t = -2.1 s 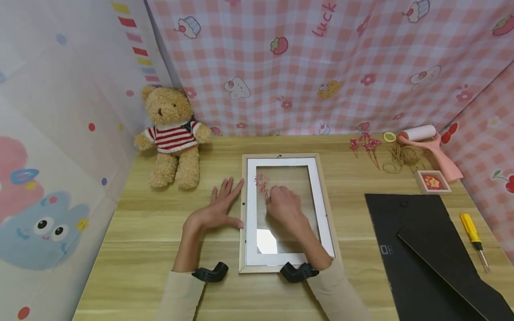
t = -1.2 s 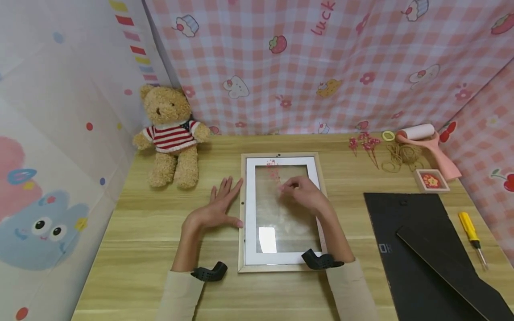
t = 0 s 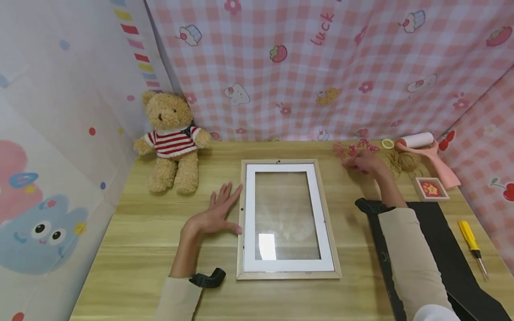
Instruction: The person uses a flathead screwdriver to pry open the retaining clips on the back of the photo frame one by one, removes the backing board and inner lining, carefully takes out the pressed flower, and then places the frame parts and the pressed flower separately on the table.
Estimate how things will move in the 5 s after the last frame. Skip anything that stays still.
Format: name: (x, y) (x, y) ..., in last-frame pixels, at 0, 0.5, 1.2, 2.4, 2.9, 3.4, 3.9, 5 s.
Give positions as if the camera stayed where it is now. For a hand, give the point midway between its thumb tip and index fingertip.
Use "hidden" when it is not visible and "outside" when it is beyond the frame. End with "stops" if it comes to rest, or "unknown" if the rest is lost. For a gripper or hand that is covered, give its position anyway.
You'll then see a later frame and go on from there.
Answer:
white rectangular mat border: (286, 215) (286, 215) (286, 215) (286, 211) (296, 208) (262, 224) (191, 253) (171, 256)

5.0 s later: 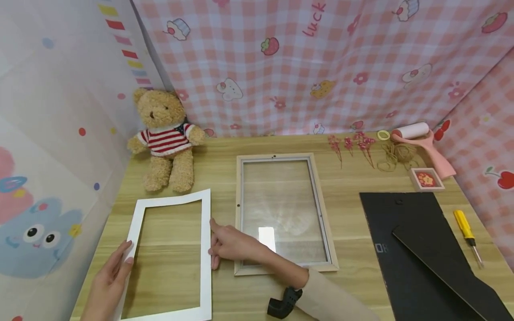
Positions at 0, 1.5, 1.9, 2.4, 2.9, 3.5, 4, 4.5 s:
white rectangular mat border: (168, 255) (155, 257) stops
left hand: (137, 242) (137, 239) (215, 189) (239, 190) (238, 190) (247, 200) (245, 201) (242, 199)
right hand: (211, 229) (206, 224) (299, 185) (312, 187) stops

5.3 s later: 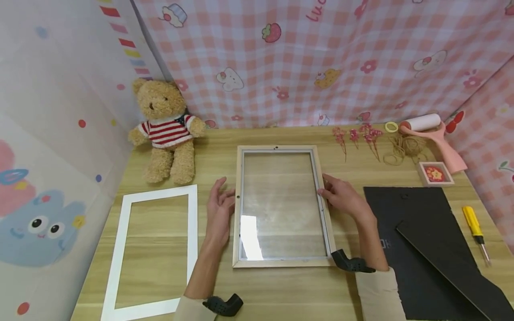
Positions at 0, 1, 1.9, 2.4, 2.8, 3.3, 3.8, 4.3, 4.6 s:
clear plastic sheet: (281, 203) (281, 203) (281, 202) (283, 195) (287, 188) (331, 201) (377, 227) (391, 240) (390, 240)
left hand: (230, 187) (240, 191) (243, 190) (239, 186) (243, 184) (292, 186) (337, 203) (353, 216) (354, 218)
right hand: (315, 181) (314, 182) (314, 183) (314, 184) (324, 181) (368, 187) (407, 206) (418, 216) (415, 219)

